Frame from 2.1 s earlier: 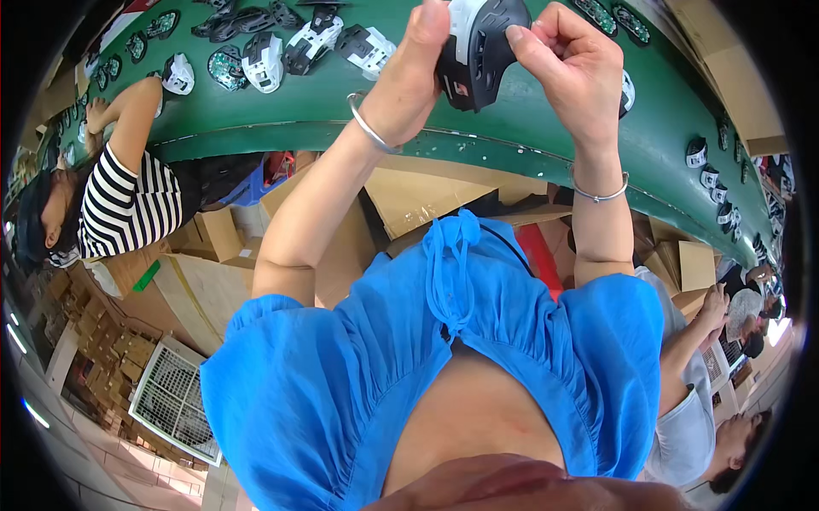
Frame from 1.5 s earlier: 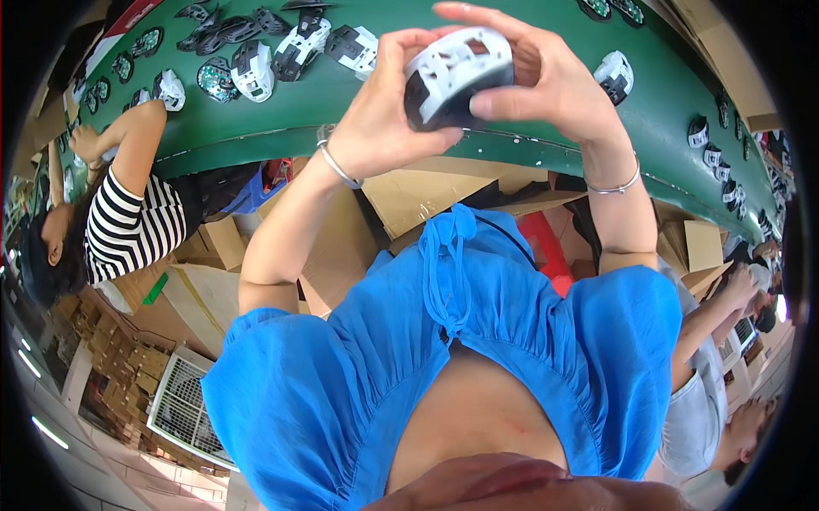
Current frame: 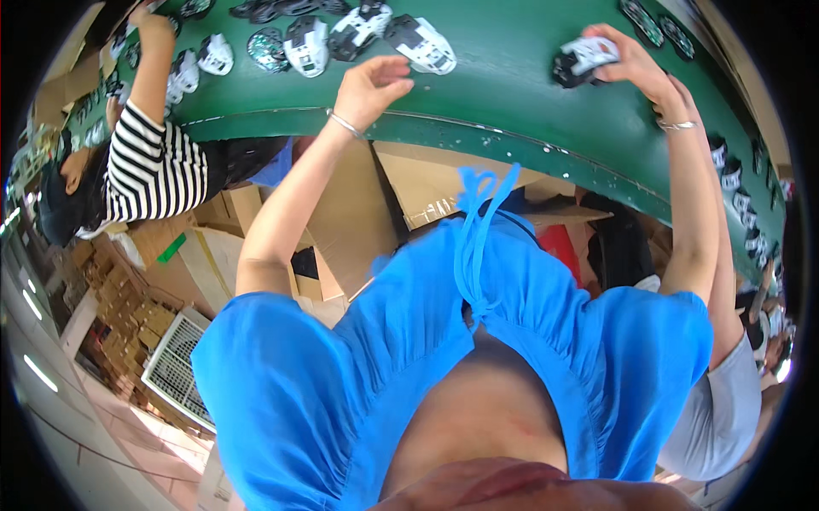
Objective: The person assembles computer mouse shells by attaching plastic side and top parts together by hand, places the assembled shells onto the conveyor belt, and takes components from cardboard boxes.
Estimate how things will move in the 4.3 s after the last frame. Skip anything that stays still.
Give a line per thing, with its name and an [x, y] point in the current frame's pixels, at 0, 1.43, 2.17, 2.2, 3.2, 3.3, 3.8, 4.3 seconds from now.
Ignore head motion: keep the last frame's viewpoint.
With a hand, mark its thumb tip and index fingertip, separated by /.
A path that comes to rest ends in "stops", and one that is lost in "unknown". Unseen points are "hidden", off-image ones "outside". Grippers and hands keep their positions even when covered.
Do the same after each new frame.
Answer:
white and black mouse shell: [585, 60] [607, 57] [607, 57] [607, 57] [607, 57] [607, 57] [607, 57] hidden
white and black mouse shell: [420, 45] [402, 39] [432, 46] [433, 47] [448, 47] [446, 46] [467, 82] [493, 71]
black plastic mouse side panel: hidden [536, 16] [465, 42] [467, 43] [480, 58] [477, 61] [486, 112] [490, 86]
left hand: [409, 86]/[404, 64] [403, 31]/[416, 23] [404, 22]/[440, 25] [403, 23]/[439, 26] [495, 98]/[446, 11] [484, 92]/[437, 11] [465, 143]/[435, 44] [487, 116]/[474, 71]
right hand: [604, 79]/[580, 38] [558, 11]/[532, 4] [478, 55]/[501, 22] [479, 53]/[501, 25] [476, 88]/[499, 74] [470, 93]/[493, 74] [482, 129]/[470, 29] [503, 78]/[491, 48]

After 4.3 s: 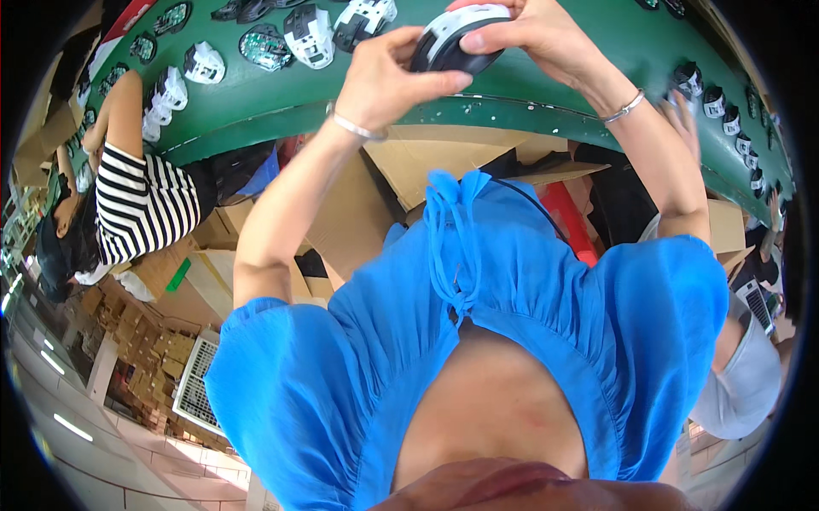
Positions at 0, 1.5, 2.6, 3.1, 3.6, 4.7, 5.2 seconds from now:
white and black mouse shell: [461, 36] [606, 18] [606, 18] [606, 18] [606, 18] hidden hidden
white and black mouse shell: [365, 22] [384, 9] [378, 9] [392, 10] [448, 31] [564, 41] [612, 34]
white and black mouse shell: [308, 36] [308, 36] [308, 36] [308, 36] [308, 36] [308, 36] [365, 13]
black plastic mouse side panel: hidden outside [426, 4] [438, 6] [477, 57] hidden hidden
left hand: [465, 85]/[444, 41] [399, 29]/[369, 7] outside [463, 46]/outside [451, 89]/outside [474, 85]/[457, 29] [395, 29]/[342, 17]
right hand: [474, 43]/[456, 15] outside [433, 17]/outside [450, 18]/outside [472, 76]/outside [586, 59]/[562, 16] outside

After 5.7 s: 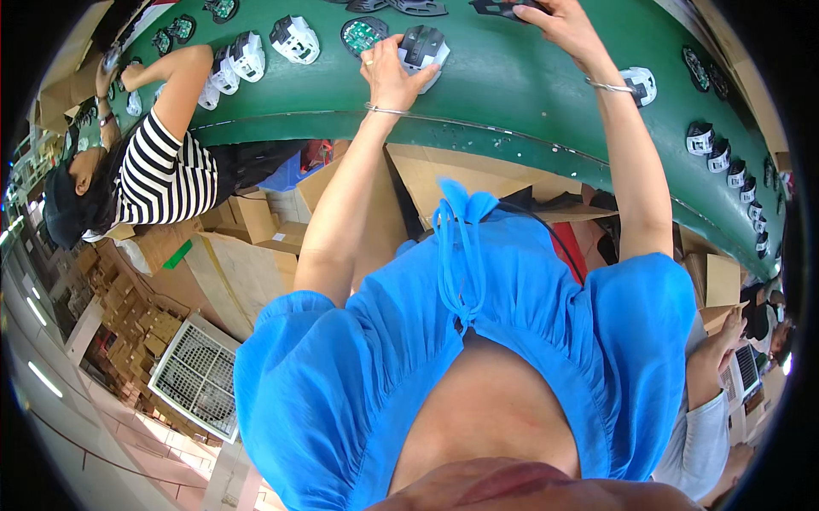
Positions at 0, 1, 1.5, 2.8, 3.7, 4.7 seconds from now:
white and black mouse shell: [424, 55] [446, 93] [469, 85] [506, 65] [526, 123] [531, 170]
black plastic mouse side panel: [502, 8] [551, 59] [487, 80] [527, 79] [537, 156] [536, 192]
left hand: [436, 70]/[402, 38] [455, 102]/[439, 69] [438, 49]/[468, 30] [536, 128]/[491, 42] [496, 173]/[494, 86] [515, 200]/[518, 105]
right hand: [519, 13]/outside [557, 58]/[555, 66] [502, 81]/[518, 78] [530, 100]/[561, 113] [539, 177]/[532, 78] [536, 223]/[533, 128]

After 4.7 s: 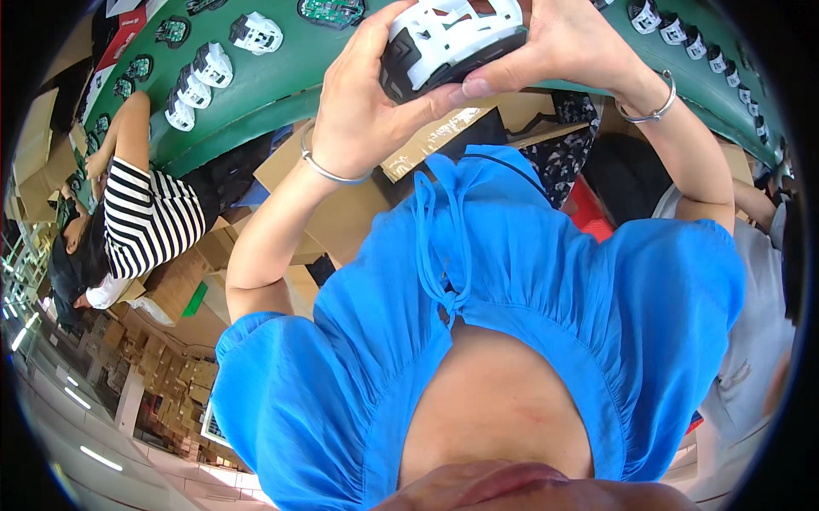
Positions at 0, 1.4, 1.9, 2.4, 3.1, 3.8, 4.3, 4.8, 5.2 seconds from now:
white and black mouse shell: [452, 42] [512, 121] outside outside stops
white and black mouse shell: [256, 33] [256, 33] [256, 33] [256, 33] [301, 7] outside [493, 2] outside outside
black plastic mouse side panel: [471, 66] [507, 117] hidden hidden hidden hidden hidden hidden hidden
black plastic mouse side panel: hidden hidden hidden outside outside [457, 27] outside outside outside
left hand: [458, 89]/outside [486, 163]/[465, 105] [498, 34]/[471, 3] [275, 49]/[266, 41] [320, 20]/[287, 1] [432, 25]/outside outside outside outside
right hand: [477, 88]/[431, 0] [526, 115]/[486, 76] outside outside outside [471, 43]/[462, 33] outside outside outside

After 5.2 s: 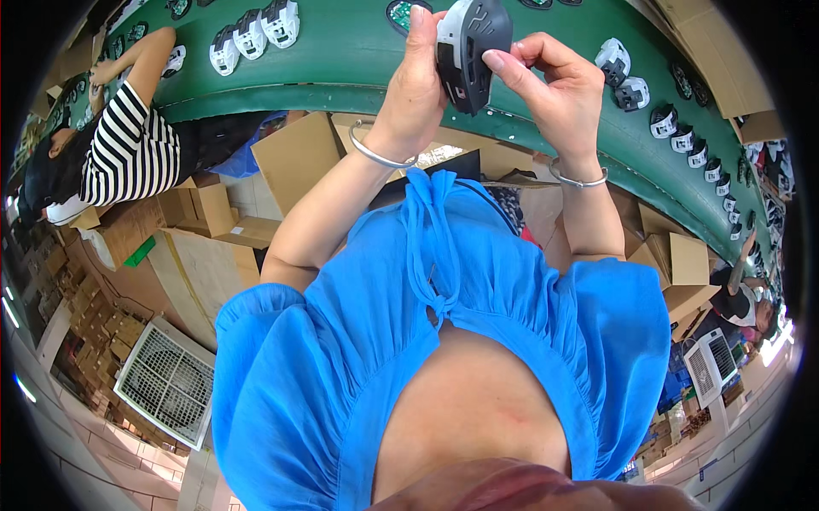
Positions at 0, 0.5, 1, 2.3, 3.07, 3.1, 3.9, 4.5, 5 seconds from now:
white and black mouse shell: [613, 61] [613, 61] [613, 61] [613, 61] [613, 61] [613, 61] [613, 61] [612, 62] [498, 41]
white and black mouse shell: [458, 54] [456, 53] [457, 69] [475, 103] [506, 77] [509, 79] [510, 72] [478, 46] [396, 25]
black plastic mouse side panel: [482, 51] [480, 53] [478, 90] [472, 130] [502, 102] [503, 103] [516, 89] [451, 53] [407, 34]
left hand: [413, 3]/[480, 8] [450, 33]/[452, 9] [463, 122]/[434, 35] [454, 146]/[453, 80] [480, 110]/[484, 51] [482, 111]/[488, 50] [500, 101]/[491, 64] [469, 67]/[461, 31] [400, 47]/[381, 12]
right hand: [493, 58]/[505, 58] [488, 59]/[508, 67] [505, 96]/[527, 58] [486, 144]/[475, 76] [533, 108]/[531, 44] [524, 114]/[529, 44] [541, 88]/[539, 61] [599, 76]/[621, 70] [518, 63]/[540, 40]

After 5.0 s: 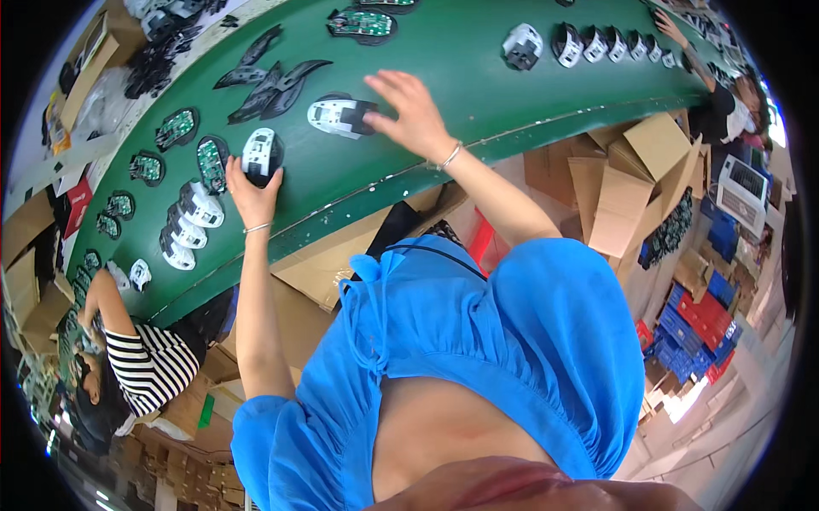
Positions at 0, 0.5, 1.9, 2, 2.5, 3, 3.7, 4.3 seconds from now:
open cardboard box of black parts: [365, 243] [365, 243] [376, 253] [378, 254] [380, 261] [382, 267] [410, 252] [385, 238]
left hand: [280, 171]/[242, 154] [304, 199]/[267, 179] [346, 255]/[345, 237] [344, 256]/[343, 240] [451, 296]/[433, 258] [461, 315]/[448, 304] [456, 243]/[448, 235] [437, 215]/[424, 193]
right hand: [373, 118]/[375, 81] [511, 48]/[533, 35] [451, 215]/[450, 203] [450, 221]/[448, 206] [453, 223]/[455, 208] [460, 220]/[454, 193] [531, 246]/[521, 233] [506, 208]/[500, 205]

